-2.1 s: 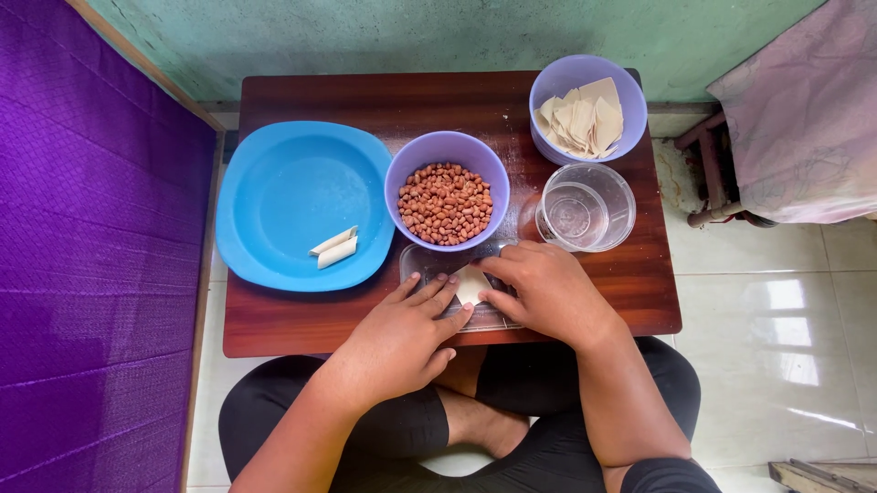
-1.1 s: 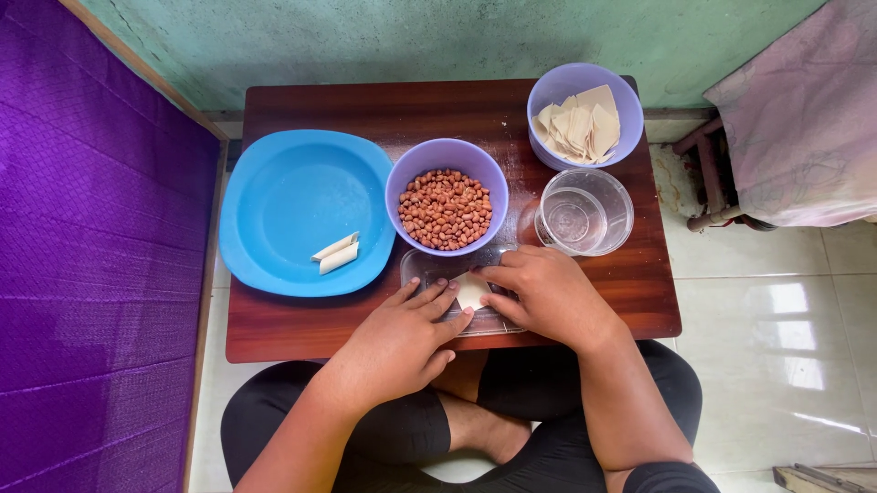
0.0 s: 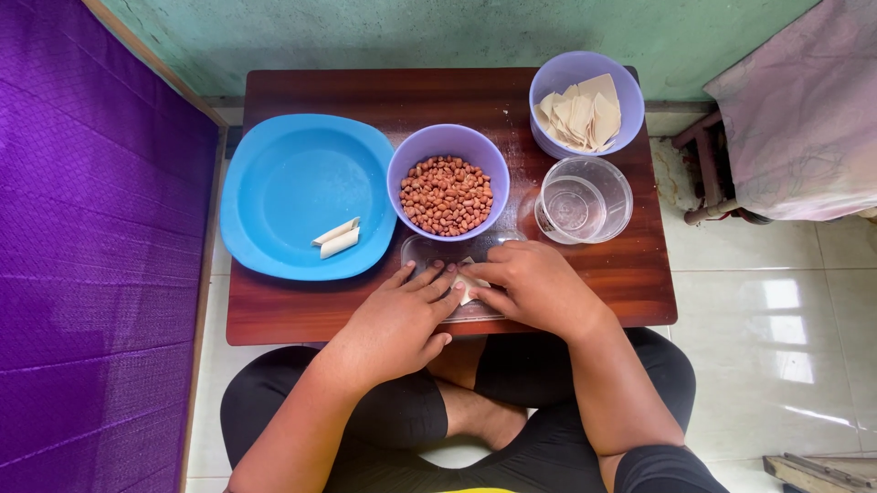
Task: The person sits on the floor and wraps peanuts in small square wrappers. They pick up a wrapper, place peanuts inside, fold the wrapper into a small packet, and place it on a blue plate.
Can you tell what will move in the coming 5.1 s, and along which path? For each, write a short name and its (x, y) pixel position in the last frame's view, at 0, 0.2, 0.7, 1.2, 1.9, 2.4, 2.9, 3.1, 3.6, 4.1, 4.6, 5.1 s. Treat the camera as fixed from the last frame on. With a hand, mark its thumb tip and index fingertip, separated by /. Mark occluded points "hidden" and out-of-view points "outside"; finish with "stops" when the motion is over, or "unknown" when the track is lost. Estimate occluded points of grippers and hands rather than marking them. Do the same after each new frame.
left hand: (448, 339)/(459, 291) (446, 339)/(459, 290) (454, 343)/(462, 288) (448, 338)/(456, 285) (448, 332)/(455, 287) (447, 331)/(456, 286) (447, 333)/(455, 288) (447, 332)/(454, 289) (447, 331)/(456, 287) (448, 340)/(456, 279) (453, 329)/(458, 277) (462, 321)/(459, 294)
right hand: (475, 294)/(470, 279) (486, 286)/(483, 274) (482, 293)/(484, 280) (479, 320)/(476, 304) (481, 330)/(476, 307) (478, 310)/(473, 280) (477, 299)/(479, 271) (480, 307)/(482, 283) (475, 316)/(473, 289) (477, 324)/(474, 297) (489, 307)/(483, 273) (486, 315)/(493, 291)

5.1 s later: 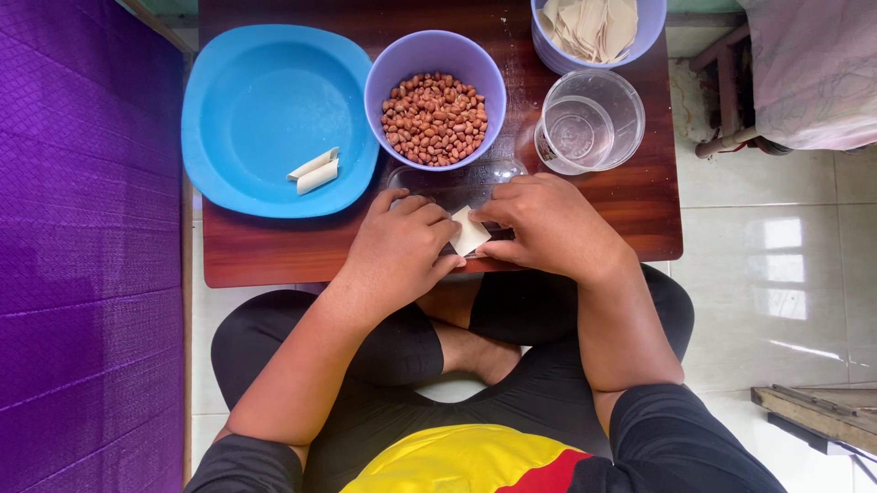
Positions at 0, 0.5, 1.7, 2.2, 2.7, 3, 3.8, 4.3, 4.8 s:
small square dough wrapper: (469, 231) (467, 211) stops
left hand: (455, 258)/(452, 230) (452, 228)/(450, 225) (456, 251)/(453, 244) (442, 228)/(447, 228) (445, 256)/(448, 246) stops
right hand: (480, 251)/(488, 226) (475, 240)/(495, 219) (479, 202)/(495, 210) (477, 212)/(496, 210) (477, 250)/(475, 245) (485, 241)/(486, 235) (473, 231)/(474, 217) (474, 224)/(478, 209) (481, 231)/(479, 211)

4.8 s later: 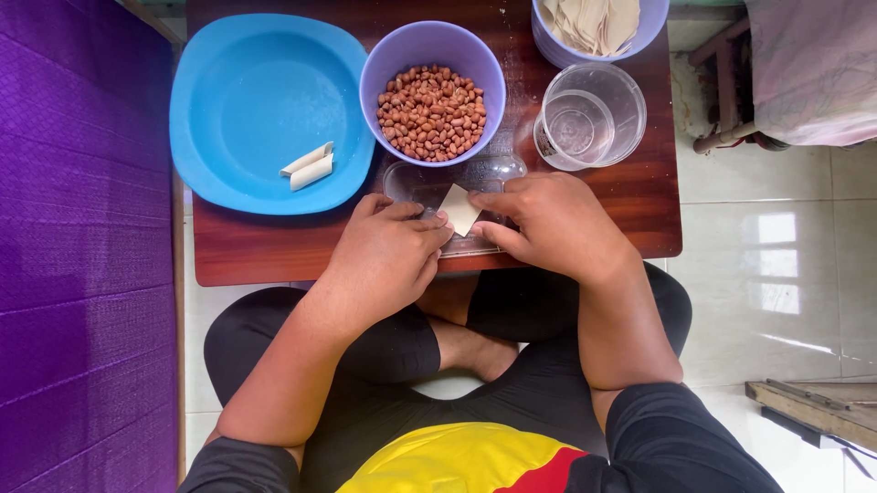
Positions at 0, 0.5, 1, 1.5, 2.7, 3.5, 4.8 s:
left hand: (439, 253)/(446, 239) (440, 242)/(443, 209) (438, 252)/(443, 215) (434, 251)/(442, 215) (419, 147)/(421, 131) (412, 149)/(417, 123) (453, 241)/(448, 223)
right hand: (480, 228)/(477, 207) (472, 242)/(468, 215) (470, 244)/(465, 214) (465, 265)/(459, 240) (444, 123)/(448, 106) (438, 143)/(441, 132) (478, 231)/(480, 220)

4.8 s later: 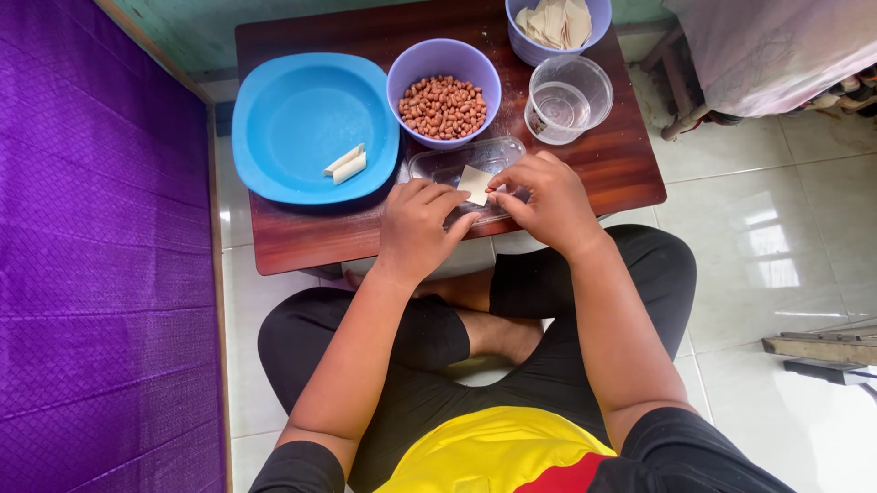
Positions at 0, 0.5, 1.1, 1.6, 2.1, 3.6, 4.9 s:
right hand: (494, 198)/(494, 187) (488, 200)/(487, 192) (487, 200)/(484, 196) (490, 200)/(487, 196) (486, 204)/(486, 195) (483, 199)/(486, 194) (477, 192)/(484, 191)

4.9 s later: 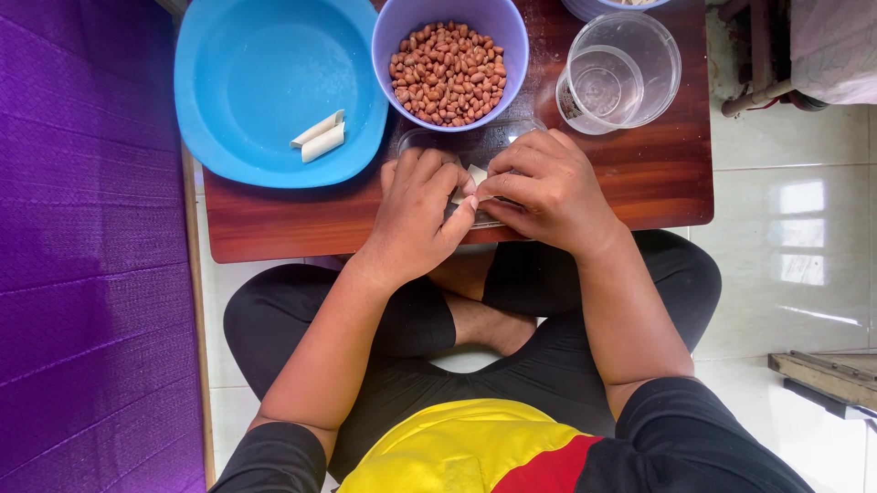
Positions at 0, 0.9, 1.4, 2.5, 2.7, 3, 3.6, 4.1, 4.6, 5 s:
small square dough wrapper: (476, 183) (485, 193) (484, 198) (484, 200) (483, 200) (481, 201) (489, 208) (490, 202) (478, 195) (477, 197)
left hand: (472, 206)/(463, 198) (479, 218)/(472, 189) (467, 202)/(465, 195) (475, 206)/(475, 189) (474, 200)/(476, 194) (471, 200)/(476, 197) (480, 202)/(478, 200) (480, 199)/(483, 195) (477, 196)/(470, 187) (481, 198)/(472, 189)
right hand: (478, 191)/(486, 194) (482, 187)/(497, 189) (481, 194)/(496, 191) (480, 199)/(495, 194) (480, 199)/(492, 194) (482, 201)/(492, 196) (486, 220)/(487, 215) (487, 222)/(474, 211) (471, 206)/(476, 180) (478, 189)/(487, 190)

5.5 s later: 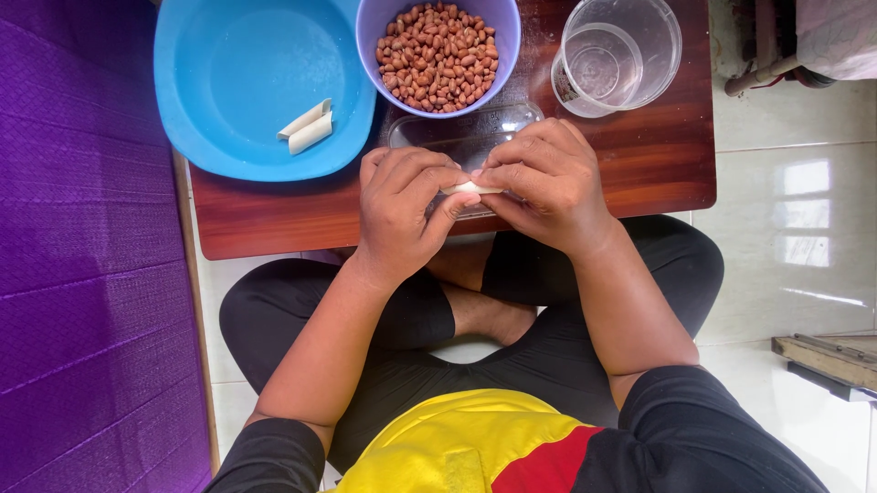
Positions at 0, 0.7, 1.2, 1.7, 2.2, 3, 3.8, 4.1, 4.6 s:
small square dough wrapper: (470, 188) (469, 190) (473, 186) (470, 190) (465, 196) (523, 163) (535, 161) (534, 168) (530, 167)
left hand: (477, 191)/(467, 181) (476, 192)/(463, 186) (477, 193)/(466, 180) (485, 202)/(465, 182) (481, 201)/(457, 160) (522, 161)/(518, 159) (543, 164)/(534, 151) (539, 174)/(531, 157) (537, 174)/(524, 141)
right hand: (474, 174)/(484, 183) (468, 180)/(476, 184) (472, 185)/(483, 178) (470, 191)/(478, 181) (467, 196)/(475, 187) (562, 111)/(600, 82) (615, 79)/(600, 93) (644, 139)/(615, 113) (600, 171)/(713, 90)

